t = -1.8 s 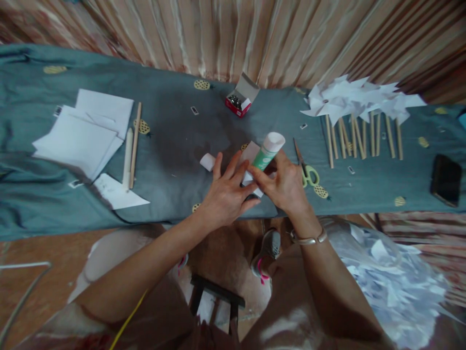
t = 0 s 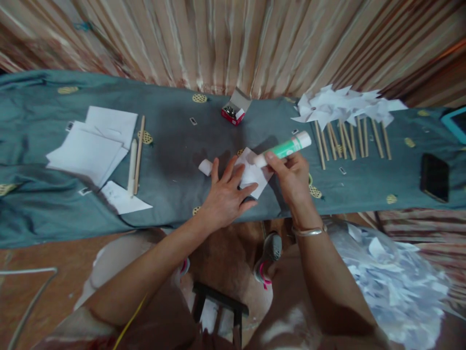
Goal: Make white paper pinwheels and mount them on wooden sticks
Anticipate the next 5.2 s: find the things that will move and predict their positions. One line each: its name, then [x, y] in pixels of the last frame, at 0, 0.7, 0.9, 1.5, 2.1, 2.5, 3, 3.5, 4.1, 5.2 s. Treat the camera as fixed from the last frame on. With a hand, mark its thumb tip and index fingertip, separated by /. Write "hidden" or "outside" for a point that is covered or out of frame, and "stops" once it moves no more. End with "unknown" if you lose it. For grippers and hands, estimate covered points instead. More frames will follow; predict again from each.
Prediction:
green and white glue stick: [285, 149] [283, 170] [272, 177] [270, 180] [259, 183] [231, 165] [206, 160] stops
white glue stick cap: [205, 167] [208, 170] [217, 177] [229, 184] [230, 188] [206, 178] [184, 170] stops
white paper pinwheel square: [252, 173] [252, 188] [252, 188] [252, 188] [252, 188] [252, 188] [260, 186] [264, 180] [269, 207] [269, 201]
left hand: [254, 204]/[256, 188] [212, 177]/[216, 162] [225, 184]/[221, 170] [241, 193]/[238, 175] [240, 196]/[237, 182] [221, 182]/[218, 169] [233, 192]/[236, 178] [250, 193]/[248, 190] [254, 218]/[254, 216] [253, 212]/[257, 210]
right hand: [267, 155]/[273, 158] [286, 165]/[280, 169] [277, 173]/[272, 176] [272, 181]/[268, 180] [257, 187]/[254, 182] [265, 186]/[259, 181] [273, 198]/[260, 184] [269, 197]/[258, 184] [263, 215]/[261, 213] [262, 207]/[261, 210]

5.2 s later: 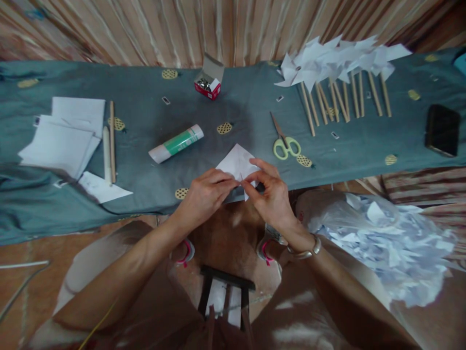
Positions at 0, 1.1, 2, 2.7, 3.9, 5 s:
white paper pinwheel square: [239, 168] [238, 169] [241, 171] [229, 172] [233, 176] [229, 175]
right hand: [244, 182]/[244, 185] [248, 182]/[237, 177] [262, 178]/[252, 159] [246, 194]/[243, 177] [244, 186]/[240, 187] [241, 182]/[239, 179]

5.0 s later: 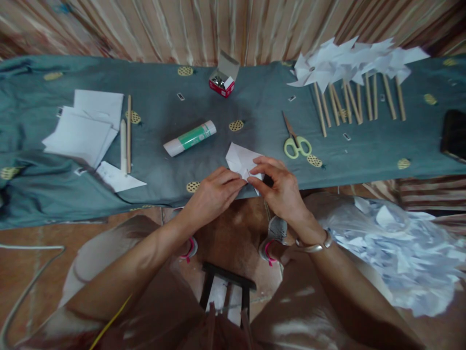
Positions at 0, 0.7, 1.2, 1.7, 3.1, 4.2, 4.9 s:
left hand: [242, 188]/[246, 186] [242, 187]/[245, 185] [242, 187]/[245, 184] [242, 187]/[246, 184] [221, 162]/[229, 163] [239, 187]/[239, 185] [240, 191]/[242, 187]
right hand: [251, 178]/[249, 175] [251, 179]/[248, 178] [251, 179]/[245, 173] [250, 179]/[241, 172] [266, 181]/[251, 168] [255, 183]/[248, 178] [249, 179]/[246, 179]

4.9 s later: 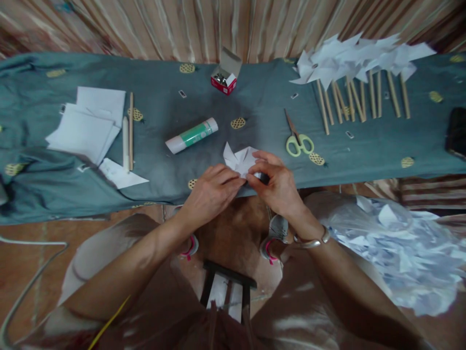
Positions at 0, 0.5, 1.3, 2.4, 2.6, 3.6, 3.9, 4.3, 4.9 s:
left hand: [241, 188]/[244, 184] [243, 186]/[245, 183] [241, 185]/[245, 183] [241, 186]/[245, 183] [239, 186]/[244, 185] [231, 174]/[237, 173] [232, 175]/[235, 172] [240, 184]/[240, 180] [220, 165]/[224, 160]
right hand: [250, 176]/[247, 177] [251, 176]/[248, 177] [255, 176]/[244, 173] [252, 180]/[237, 172] [248, 181]/[236, 172] [268, 170]/[258, 157] [265, 175]/[254, 167] stops

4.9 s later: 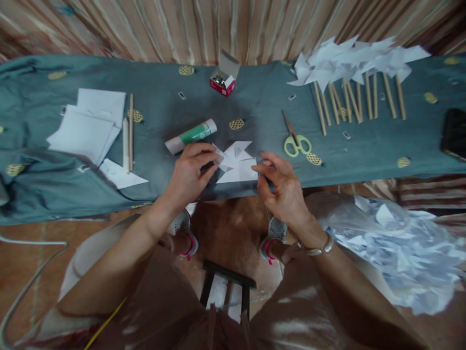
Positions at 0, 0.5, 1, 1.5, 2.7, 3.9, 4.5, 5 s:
left hand: [218, 165]/[223, 160] [225, 160]/[225, 164] [228, 159]/[226, 164] [228, 159]/[227, 164] [230, 159]/[227, 164] [231, 166]/[232, 168] [237, 176]/[239, 173] [243, 182]/[245, 181]
right hand: [262, 179]/[251, 170] [257, 183]/[244, 174] [256, 181]/[245, 174] [256, 182]/[243, 174] [242, 172]/[230, 163] [258, 169]/[244, 152] [262, 177]/[248, 163] [263, 177]/[250, 168]

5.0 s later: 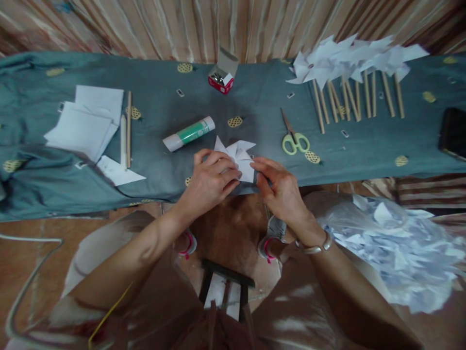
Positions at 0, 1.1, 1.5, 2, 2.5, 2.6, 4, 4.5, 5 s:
white paper pinwheel square: [240, 159] [237, 161] [235, 162] [236, 162] [236, 162] [236, 162] [233, 158] [229, 161] [235, 163]
left hand: [240, 180]/[242, 179] [234, 180]/[239, 177] [235, 181]/[239, 181] [234, 180]/[238, 180] [234, 180]/[237, 179] [233, 180]/[238, 179] [231, 179]/[238, 170] [215, 165]/[224, 162] [226, 165]/[233, 164]
right hand: [261, 175]/[247, 165] [244, 171]/[244, 173] [242, 170]/[242, 171] [246, 170]/[243, 169] [242, 175]/[241, 171] [242, 175]/[241, 170] [243, 176]/[230, 170] [243, 174]/[232, 170] [245, 178]/[235, 169]

